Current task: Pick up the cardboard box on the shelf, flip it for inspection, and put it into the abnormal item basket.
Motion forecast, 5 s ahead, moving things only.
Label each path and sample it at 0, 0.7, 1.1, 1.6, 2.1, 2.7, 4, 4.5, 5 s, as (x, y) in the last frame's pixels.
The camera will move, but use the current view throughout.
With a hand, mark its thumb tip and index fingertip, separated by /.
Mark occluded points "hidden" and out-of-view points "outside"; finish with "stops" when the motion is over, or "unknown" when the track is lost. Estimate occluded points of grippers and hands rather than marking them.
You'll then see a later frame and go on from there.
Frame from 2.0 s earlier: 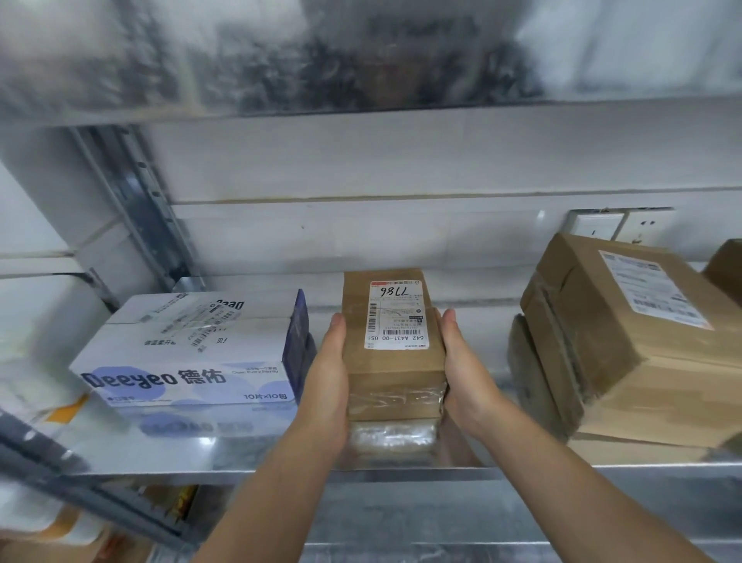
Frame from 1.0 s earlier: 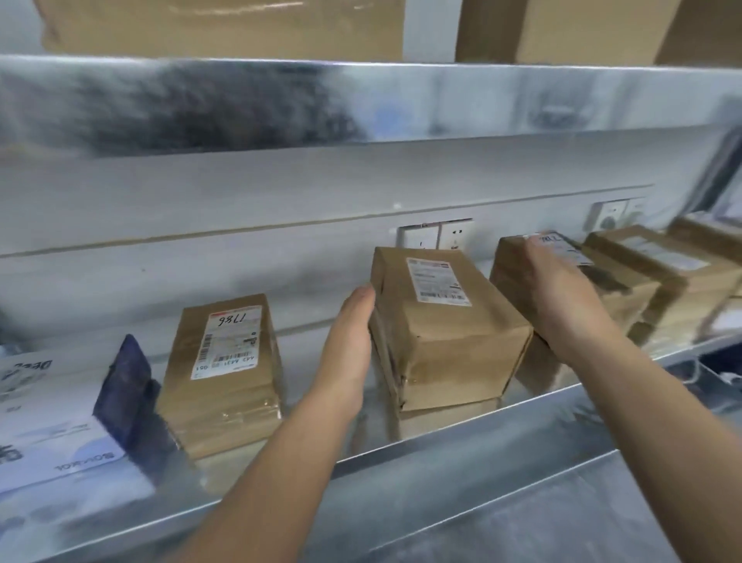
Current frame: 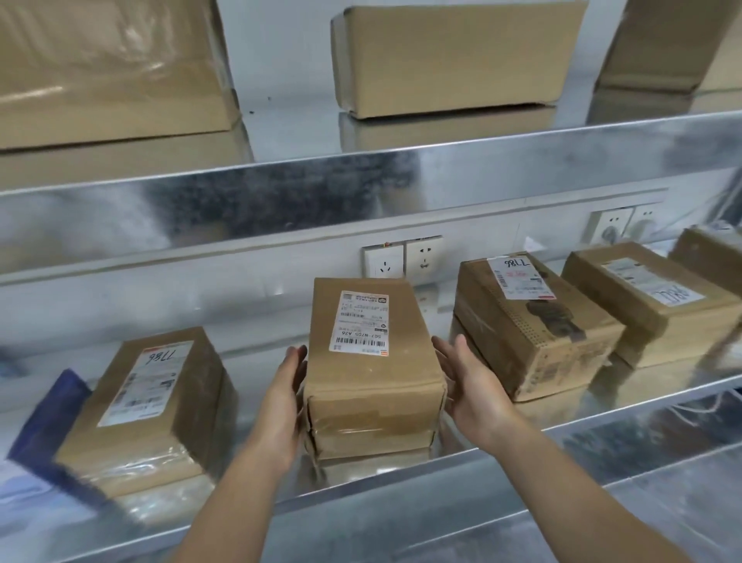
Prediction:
brown cardboard box with white and orange shipping label: (373, 366) (361, 364) (360, 366) (360, 340) (352, 366) (349, 373) (335, 353) (330, 375) (349, 385)
left hand: (292, 344)/(324, 347) (286, 346)/(331, 358) (287, 353)/(336, 360) (281, 342)/(302, 339) (258, 338)/(289, 335) (263, 362)/(312, 370) (235, 340)/(273, 333) (242, 364)/(278, 348) (257, 366)/(295, 352)
right hand: (457, 331)/(429, 336) (423, 328)/(381, 342) (417, 329)/(373, 349) (417, 331)/(399, 314) (417, 307)/(391, 313) (413, 324)/(373, 347) (412, 323)/(389, 299) (424, 312)/(395, 321) (400, 335)/(397, 328)

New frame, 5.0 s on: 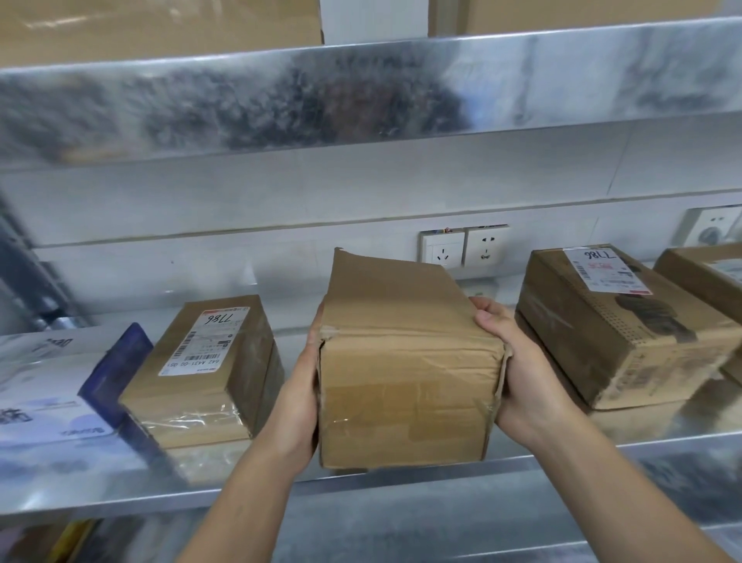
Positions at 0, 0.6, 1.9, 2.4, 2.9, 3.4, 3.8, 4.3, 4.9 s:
brown cardboard box with white and orange shipping label: (409, 362) (400, 341) (393, 340) (407, 349) (411, 342) (400, 311) (406, 362) (400, 358) (415, 363)
left hand: (316, 330)/(353, 323) (303, 329)/(313, 309) (316, 309)/(344, 298) (320, 313)/(352, 312) (322, 327)/(359, 337) (326, 317)/(355, 312) (315, 309)/(334, 303) (344, 349)/(341, 323) (346, 328)/(352, 287)
right hand: (471, 312)/(468, 305) (481, 346)/(463, 291) (450, 320)/(422, 318) (460, 321)/(431, 317) (463, 330)/(436, 331) (453, 321)/(438, 298) (453, 314)/(424, 306) (460, 330)/(434, 310) (505, 302)/(464, 297)

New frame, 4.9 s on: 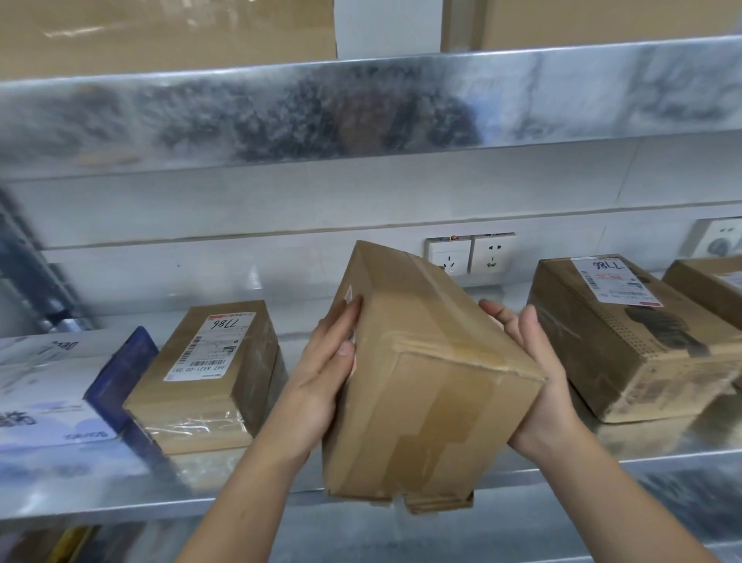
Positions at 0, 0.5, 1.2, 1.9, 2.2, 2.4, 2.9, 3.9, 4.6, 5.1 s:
brown cardboard box with white and orange shipping label: (423, 374) (424, 365) (427, 378) (418, 383) (417, 384) (417, 377) (404, 336) (396, 349) (398, 352) (430, 345)
left hand: (355, 338)/(360, 296) (333, 348)/(322, 311) (355, 331)/(374, 315) (367, 348)/(376, 332) (367, 349)/(375, 332) (371, 347)/(372, 321) (357, 350)/(342, 290) (340, 294)/(347, 288) (341, 294)/(347, 284) (309, 317)/(319, 323)
right hand: (515, 314)/(473, 308) (500, 343)/(494, 297) (468, 313)/(440, 337) (434, 345)/(425, 347) (434, 348)/(425, 347) (436, 345)/(427, 340) (481, 281)/(460, 289) (434, 286)/(438, 278) (437, 285)/(436, 282) (498, 277)/(483, 281)

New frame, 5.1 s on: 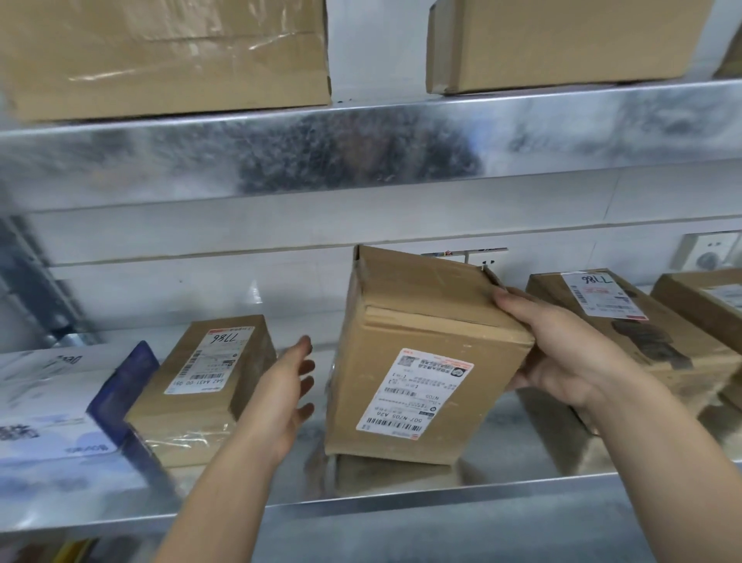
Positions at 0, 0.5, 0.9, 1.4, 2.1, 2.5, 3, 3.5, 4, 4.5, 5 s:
brown cardboard box with white and orange shipping label: (421, 358) (424, 343) (404, 361) (410, 380) (411, 381) (404, 349) (407, 365) (408, 372) (405, 373) (406, 373) (407, 382)
left hand: (305, 331)/(315, 337) (317, 355)/(337, 358) (305, 335)/(320, 340) (338, 323)/(330, 334) (333, 337)/(340, 338) (320, 328)/(326, 314) (309, 323)/(330, 328) (335, 357)/(334, 335) (337, 358)/(337, 336) (337, 359)/(338, 338) (311, 342)/(319, 347)
right hand: (485, 292)/(471, 296) (517, 312)/(507, 290) (494, 320)/(477, 341) (470, 313)/(468, 348) (461, 321)/(471, 357) (479, 316)/(468, 346) (489, 313)/(474, 324) (454, 336)/(459, 337) (451, 342)/(457, 343) (451, 343)/(458, 345) (456, 329)/(473, 310)

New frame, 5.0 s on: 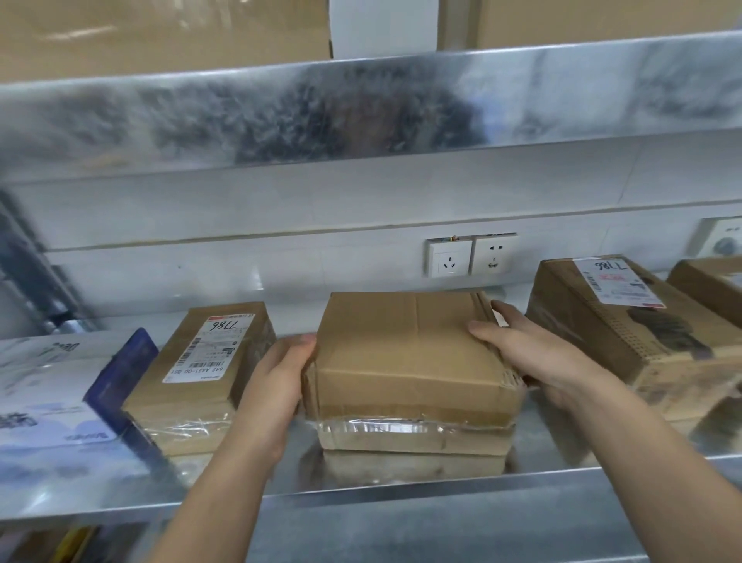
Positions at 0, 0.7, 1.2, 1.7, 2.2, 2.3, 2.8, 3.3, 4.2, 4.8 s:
brown cardboard box with white and orange shipping label: (413, 371) (414, 347) (405, 335) (395, 346) (399, 350) (398, 352) (398, 355) (373, 339) (417, 357) (406, 379)
left hand: (312, 331)/(321, 336) (304, 320)/(322, 330) (312, 288)/(337, 274) (344, 277)/(327, 247) (343, 309)/(327, 253) (344, 312)/(327, 253) (348, 308)/(327, 252) (292, 310)/(287, 267) (315, 320)/(339, 336) (337, 334)/(346, 344)
right hand: (464, 317)/(481, 297) (497, 269)/(490, 289) (487, 275)/(447, 312) (454, 247)/(443, 255) (435, 291)/(431, 293) (435, 295)/(433, 295) (433, 292)/(431, 291) (469, 331)/(464, 344) (491, 279)/(481, 296) (454, 304)/(454, 308)

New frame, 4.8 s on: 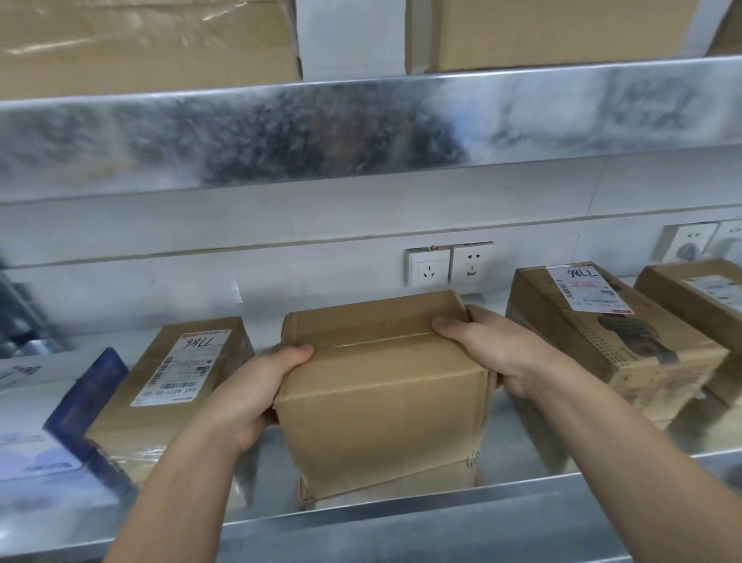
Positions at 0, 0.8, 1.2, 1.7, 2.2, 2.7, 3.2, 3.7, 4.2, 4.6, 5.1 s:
brown cardboard box with white and orange shipping label: (385, 392) (393, 374) (396, 394) (606, 353) outside hidden hidden hidden hidden hidden hidden
left hand: (314, 349)/(324, 359) (230, 346)/(276, 335) (272, 361)/(316, 369) (425, 282)/(488, 305) outside unknown
right hand: (431, 315)/(431, 318) (505, 306)/(461, 323) (521, 322)/(455, 347) outside/(727, 306) unknown

